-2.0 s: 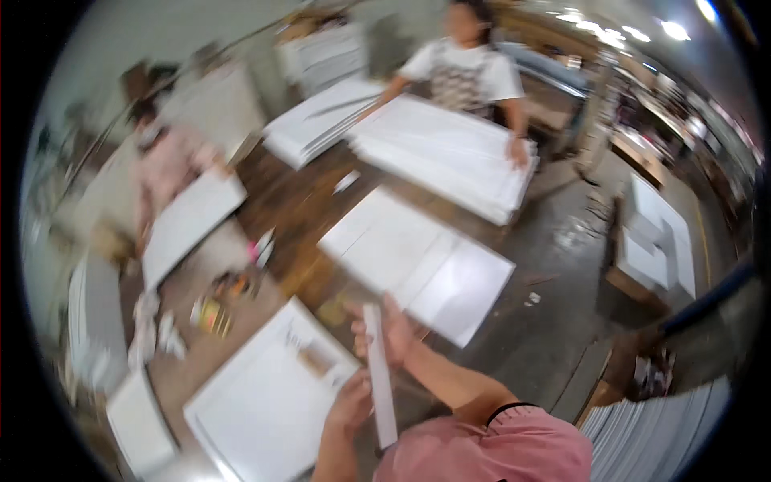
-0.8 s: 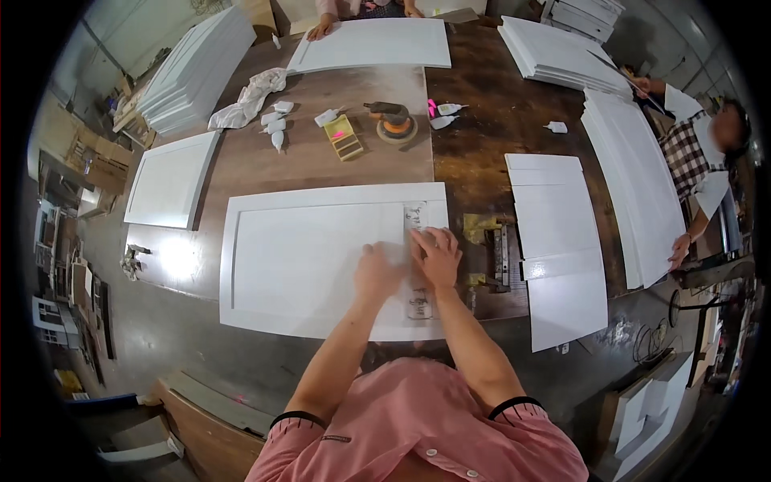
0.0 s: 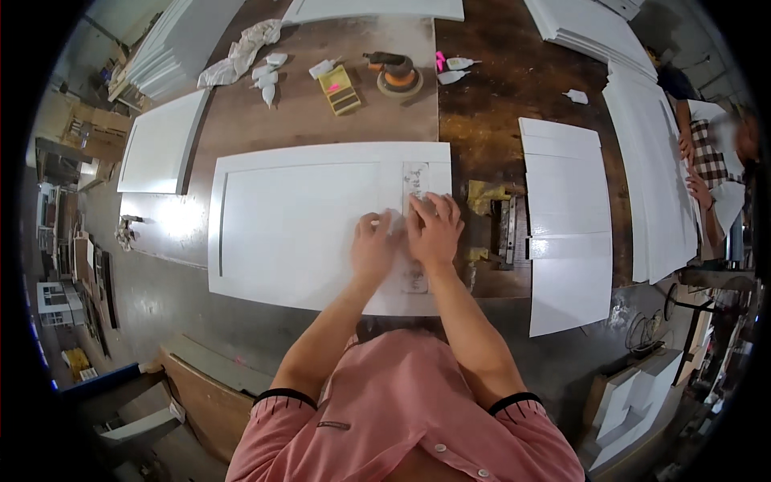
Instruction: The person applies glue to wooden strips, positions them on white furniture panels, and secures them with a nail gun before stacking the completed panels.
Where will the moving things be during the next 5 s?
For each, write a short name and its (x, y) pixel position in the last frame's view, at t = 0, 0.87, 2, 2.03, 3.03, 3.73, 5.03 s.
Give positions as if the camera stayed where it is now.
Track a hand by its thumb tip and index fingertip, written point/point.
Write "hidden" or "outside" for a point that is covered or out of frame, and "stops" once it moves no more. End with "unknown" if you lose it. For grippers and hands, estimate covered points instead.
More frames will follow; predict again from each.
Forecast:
narrow white wooden strip: (393, 227) (402, 226) (407, 223) (407, 222) (420, 220) stops
yellow and black nail gun: (496, 224) (496, 224) (422, 175) (423, 174) (420, 284) (442, 275) (500, 216)
white spacer template with wooden handle: (416, 227) (410, 226) (410, 226) (410, 226) (410, 226) (410, 226) (474, 211)
left hand: (397, 235)/(385, 210) (395, 229)/(400, 196) (399, 229)/(396, 186) (399, 229)/(396, 186) (384, 279)/(381, 243) (384, 277)/(380, 242) (374, 315)/(379, 283)
right hand: (413, 216)/(413, 201) (466, 212)/(497, 188) (405, 172)/(406, 157) (403, 171)/(405, 157) (404, 298)/(406, 264) (424, 280)/(436, 244) (489, 233)/(504, 212)

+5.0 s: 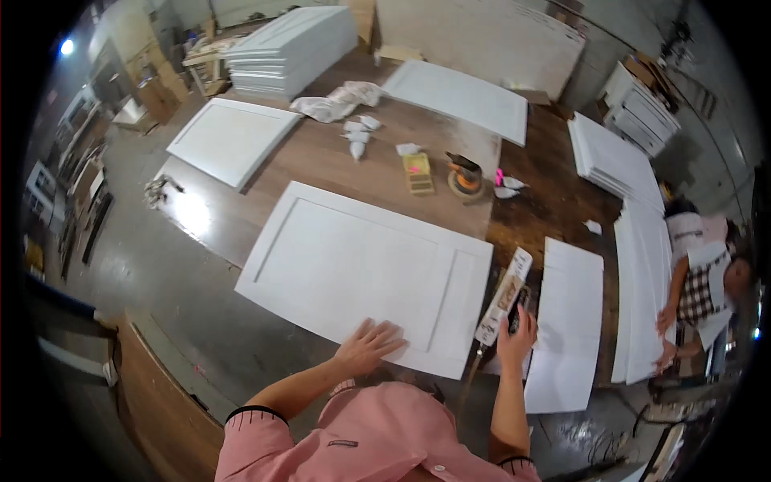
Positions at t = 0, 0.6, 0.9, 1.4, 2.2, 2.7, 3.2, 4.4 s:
white framed furniture panel: (367, 275) (312, 249) (337, 220) (318, 308) outside hidden hidden hidden
left hand: (389, 366)/(405, 339) (346, 239)/(328, 194) (390, 295)/(369, 266) (297, 353)/(304, 353) outside outside outside outside
right hand: (505, 320)/(520, 306) (520, 346)/(483, 307) (494, 290)/(496, 274) (452, 310)/(445, 298) outside/(234, 476) outside outside (325, 452)/(327, 446)

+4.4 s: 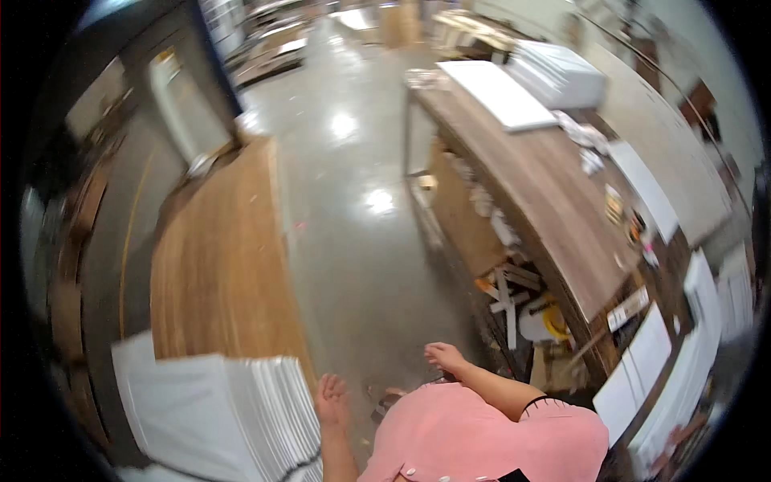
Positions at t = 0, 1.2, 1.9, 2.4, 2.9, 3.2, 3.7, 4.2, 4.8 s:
left hand: (321, 383)/(328, 374) (538, 223)/(536, 224) (546, 225)/(554, 214) (532, 240)/(541, 228) (508, 271)/(507, 264) (433, 273)/(421, 280) (372, 270)/(368, 281) (357, 163)/(354, 168) (326, 162)/(325, 172)
right hand: (426, 349)/(426, 348) (574, 269)/(575, 269) (572, 270)/(574, 271) (568, 268)/(570, 268) (572, 270)/(573, 270) (575, 269)/(576, 271) (537, 238)/(536, 239) (409, 142)/(408, 142) (354, 84)/(352, 88)

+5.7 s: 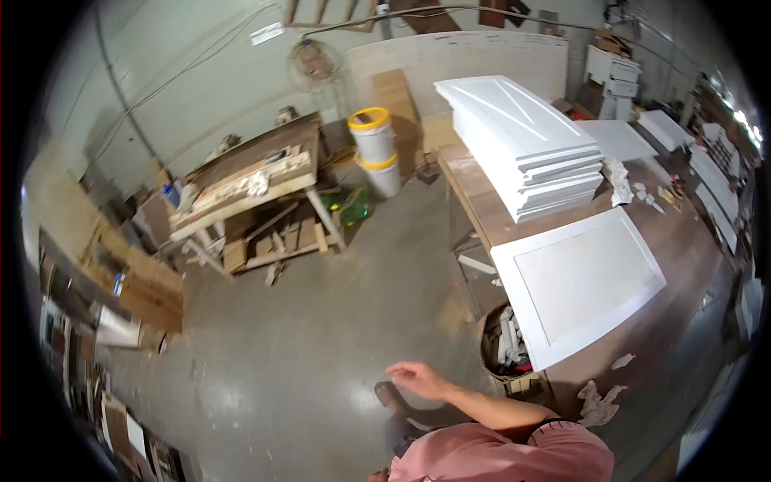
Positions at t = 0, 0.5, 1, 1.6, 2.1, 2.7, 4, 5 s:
small stack of white panels: (512, 114) (512, 114) (512, 114) (520, 123) (527, 117) (515, 118) (505, 129) (459, 126)
left hand: (384, 458)/(387, 464) (335, 272)/(337, 279) (400, 130)/(402, 135) (439, 85)/(446, 89) (443, 86)/(453, 92) (444, 86)/(450, 92) (461, 129)/(475, 139) (395, 127)/(408, 138)
right hand: (394, 379)/(388, 372) (472, 241)/(474, 237) (541, 170)/(559, 170) (549, 167)/(562, 180) (562, 175)/(564, 184) (531, 186)/(543, 195) (579, 166)/(586, 180) (423, 168)/(450, 178)

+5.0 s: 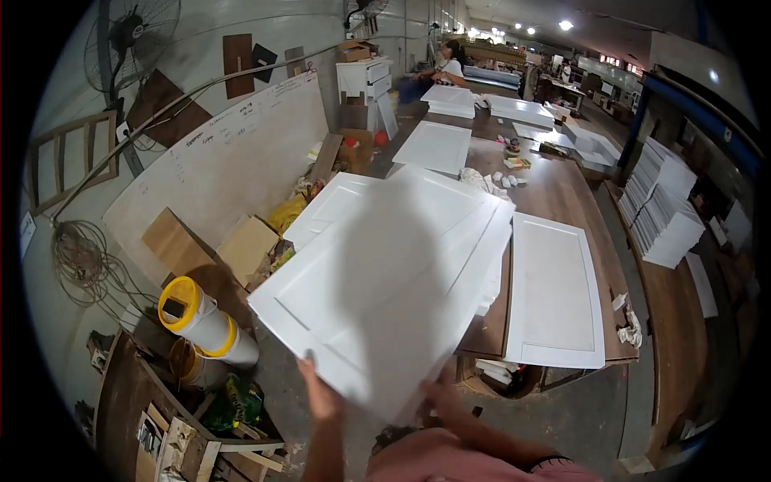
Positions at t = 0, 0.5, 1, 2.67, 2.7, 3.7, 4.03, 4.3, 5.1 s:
small stack of white panels: (388, 287) (400, 273) (404, 280) (683, 413) (686, 411) (687, 273) (665, 231) (643, 213) (586, 193)
left hand: (303, 356)/(312, 343) (261, 338)/(283, 327) unknown
right hand: (425, 382)/(437, 353) (498, 187)/(494, 186) (467, 210)/(457, 218) unknown

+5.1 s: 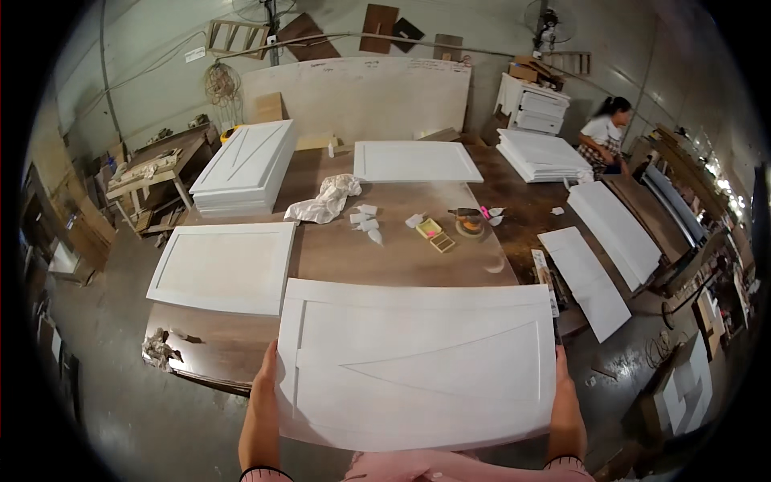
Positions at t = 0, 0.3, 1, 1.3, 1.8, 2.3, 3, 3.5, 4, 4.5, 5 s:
small stack of white panels: (416, 361) (425, 323) (417, 322) (410, 332) (398, 330) (408, 323) stops
left hand: (277, 337)/(294, 335) (283, 317)/(297, 316) (312, 364)/(315, 363) (302, 368)/(317, 375) (312, 369)/(314, 363) (252, 450)/(256, 441) (155, 434)/(163, 438) (113, 310)/(118, 313) (144, 256)/(150, 260) (179, 211)/(184, 213) (197, 179)/(204, 171)
right hand: (551, 335)/(533, 340) (546, 280)/(531, 288) (543, 303)/(532, 311) (547, 314)/(537, 324) (510, 298)/(518, 285) (225, 408)/(217, 396) (97, 353)/(95, 349) (118, 283)/(120, 279) (152, 210)/(156, 204) (199, 192)/(204, 187) (218, 192)/(225, 188)

